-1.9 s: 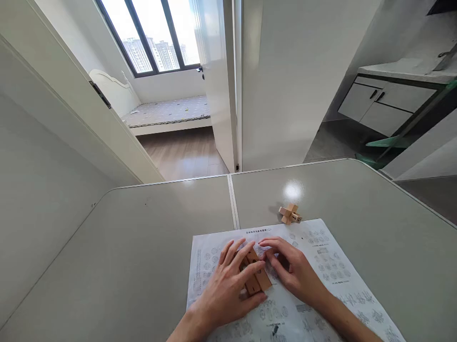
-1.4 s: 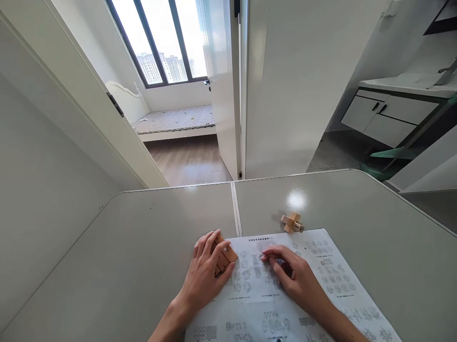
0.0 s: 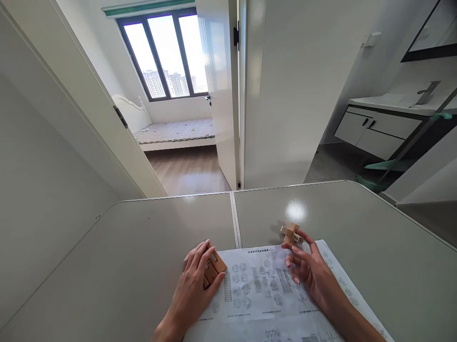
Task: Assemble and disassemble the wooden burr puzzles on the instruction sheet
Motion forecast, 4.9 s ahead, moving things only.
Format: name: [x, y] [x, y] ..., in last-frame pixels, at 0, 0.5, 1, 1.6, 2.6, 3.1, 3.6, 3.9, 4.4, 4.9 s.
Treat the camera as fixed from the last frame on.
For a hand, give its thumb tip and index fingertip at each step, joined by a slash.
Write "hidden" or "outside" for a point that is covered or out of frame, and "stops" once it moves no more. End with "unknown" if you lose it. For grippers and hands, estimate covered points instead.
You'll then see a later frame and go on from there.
light wooden cross burr puzzle: [291, 236] [287, 237] [273, 256] [253, 306] [254, 310] [255, 320] [257, 319] [257, 317] [256, 322] [254, 314]
left hand: [217, 271]/[216, 249] [217, 270]/[216, 249] [220, 277]/[223, 258] outside/[254, 281] outside/[258, 290] outside/[267, 300] outside/[264, 295] outside/[263, 292] outside/[268, 300] outside/[261, 292]
right hand: [294, 245]/[296, 230] [292, 248]/[291, 239] [282, 261]/[285, 272] [271, 317]/[263, 304] [255, 326]/outside [259, 336]/outside [259, 330]/outside [259, 324]/outside [255, 340]/outside [257, 327]/outside

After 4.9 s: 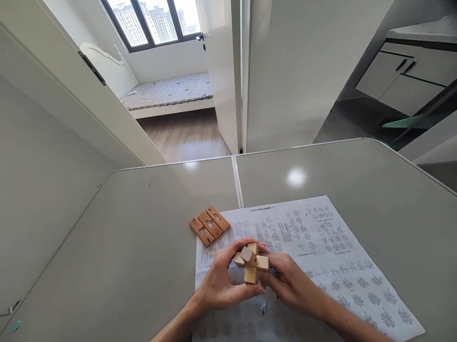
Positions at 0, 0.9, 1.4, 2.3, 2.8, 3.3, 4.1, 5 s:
light wooden cross burr puzzle: [251, 262] [258, 292] [253, 260] [248, 260] [229, 246] [233, 252] [237, 260] [234, 256]
left hand: [267, 298]/[259, 244] outside/[277, 276] [262, 279]/[260, 245] [245, 267]/[260, 251] [230, 257]/[237, 236] [233, 262]/[244, 248] [235, 260]/[243, 270] [251, 279]/[237, 248]
right hand: [254, 270]/[265, 286] [260, 303]/[260, 318] [262, 268]/[273, 277] [257, 269]/[272, 278] [234, 244]/[243, 256] [236, 251]/[248, 260] [239, 256]/[256, 264] [240, 254]/[257, 261]

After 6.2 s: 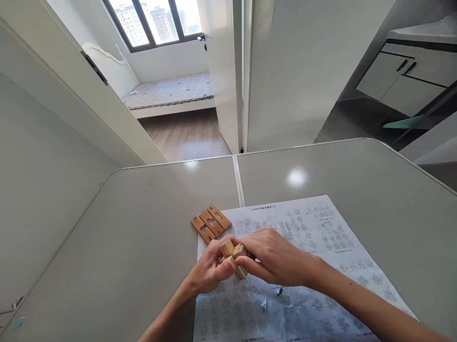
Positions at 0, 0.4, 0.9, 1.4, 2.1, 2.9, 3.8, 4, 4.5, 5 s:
light wooden cross burr puzzle: [234, 256] [231, 246] [232, 251] [236, 258] [229, 252] [237, 251] [236, 247] [235, 241] [244, 272] [237, 260]
left hand: [234, 263]/[240, 264] [237, 260]/[240, 242] [243, 271]/[239, 240] [253, 293]/[248, 241] [245, 287]/[240, 236] [254, 274]/[238, 230] [244, 271]/[238, 228] [247, 258]/[234, 225] [259, 327]/[254, 254] [252, 308]/[248, 242]
right hand: [236, 258]/[248, 265] [236, 241]/[249, 255] [241, 258]/[242, 268] [240, 273]/[244, 283] [229, 263]/[237, 277] [245, 267]/[228, 251] [246, 247]/[245, 261] [247, 225]/[251, 243] [252, 283]/[258, 299] [241, 277]/[244, 290]

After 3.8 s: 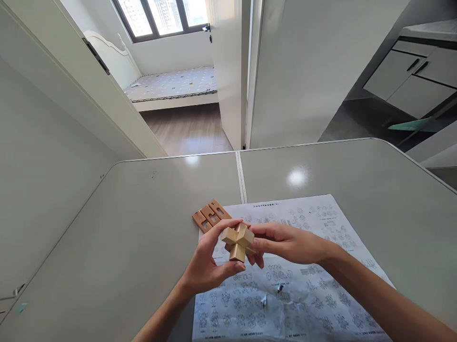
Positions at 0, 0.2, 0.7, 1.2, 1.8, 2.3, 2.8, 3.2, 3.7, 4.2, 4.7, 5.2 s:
light wooden cross burr puzzle: [238, 241] [237, 236] [245, 266] [238, 254] [238, 252] [232, 249] [232, 255] [233, 249] [233, 256] [235, 254] [232, 249] [233, 242]
left hand: [246, 266]/[241, 223] [248, 253]/[236, 220] [260, 321]/[256, 250] [253, 302]/[251, 237] [256, 296]/[248, 233] [243, 295]/[238, 227] [240, 301]/[241, 229] [245, 293]/[240, 227] [247, 296]/[241, 229] [253, 291]/[241, 230] [249, 284]/[239, 225] [244, 250]/[236, 227]
right hand: [249, 242]/[247, 256] [250, 220]/[253, 239] [254, 278]/[259, 294] [243, 272]/[244, 284] [240, 264]/[246, 276] [242, 240]/[247, 276] [240, 243]/[255, 276] [245, 238]/[259, 271] [243, 245]/[267, 273] [245, 234]/[250, 268] [244, 229]/[251, 268] [238, 249]/[228, 231]

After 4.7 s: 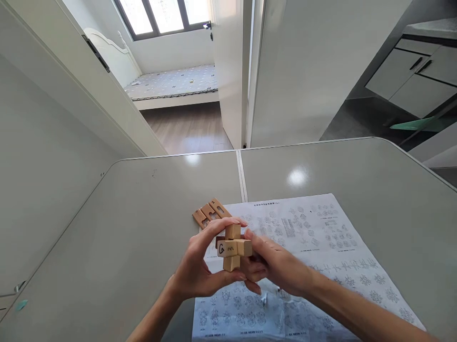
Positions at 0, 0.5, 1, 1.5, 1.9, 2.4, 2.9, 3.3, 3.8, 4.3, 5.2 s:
light wooden cross burr puzzle: [233, 248] [234, 241] [235, 243] [234, 243] [235, 244] [234, 242] [233, 238] [240, 228] [249, 220] [249, 223] [240, 236]
light wooden notched puzzle piece: hidden hidden hidden hidden hidden hidden hidden [211, 217] [234, 239] [227, 229] [227, 229]
left hand: [249, 283]/[240, 224] [245, 249]/[236, 226] [248, 254]/[239, 229] [249, 257]/[236, 230] [250, 255]/[236, 234] [246, 250]/[236, 233] [249, 253]/[234, 226] [223, 223]/[206, 204] [242, 248]/[238, 219] [244, 250]/[239, 227] [235, 242]/[228, 256]
right hand: [245, 227]/[252, 267] [239, 247]/[229, 230] [242, 246]/[241, 242] [243, 244]/[241, 243] [243, 246]/[239, 242] [242, 244]/[238, 242] [244, 242]/[242, 236] [248, 231]/[247, 227] [257, 216]/[259, 208] [254, 213]/[255, 209] [248, 251]/[248, 262]

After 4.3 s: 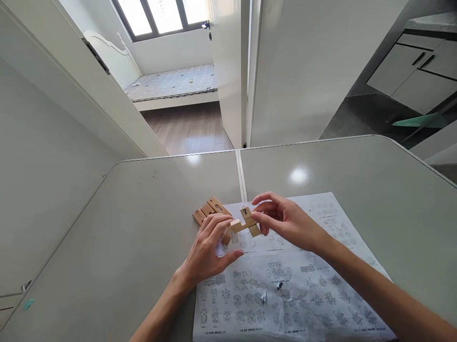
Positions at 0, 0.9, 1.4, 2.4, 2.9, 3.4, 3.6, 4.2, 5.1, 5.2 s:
light wooden cross burr puzzle: [247, 222] [239, 236] [237, 231] hidden hidden hidden hidden hidden hidden hidden
light wooden notched puzzle piece: hidden hidden hidden [259, 225] [244, 245] [237, 243] stops
left hand: [243, 249]/[237, 226] [233, 241]/[227, 255] [233, 237]/[220, 252] [237, 240]/[227, 255] [215, 223]/[208, 236] [188, 192]/[186, 196] [191, 183]/[189, 185] [195, 186]/[193, 189] stops
right hand: [252, 213]/[253, 209] [245, 251]/[246, 261] [243, 243]/[245, 255] [267, 226]/[274, 231] [254, 241]/[252, 242] [247, 237]/[243, 232] [250, 224]/[254, 229] [263, 204]/[271, 217] [261, 205]/[268, 217] [261, 205]/[267, 217]

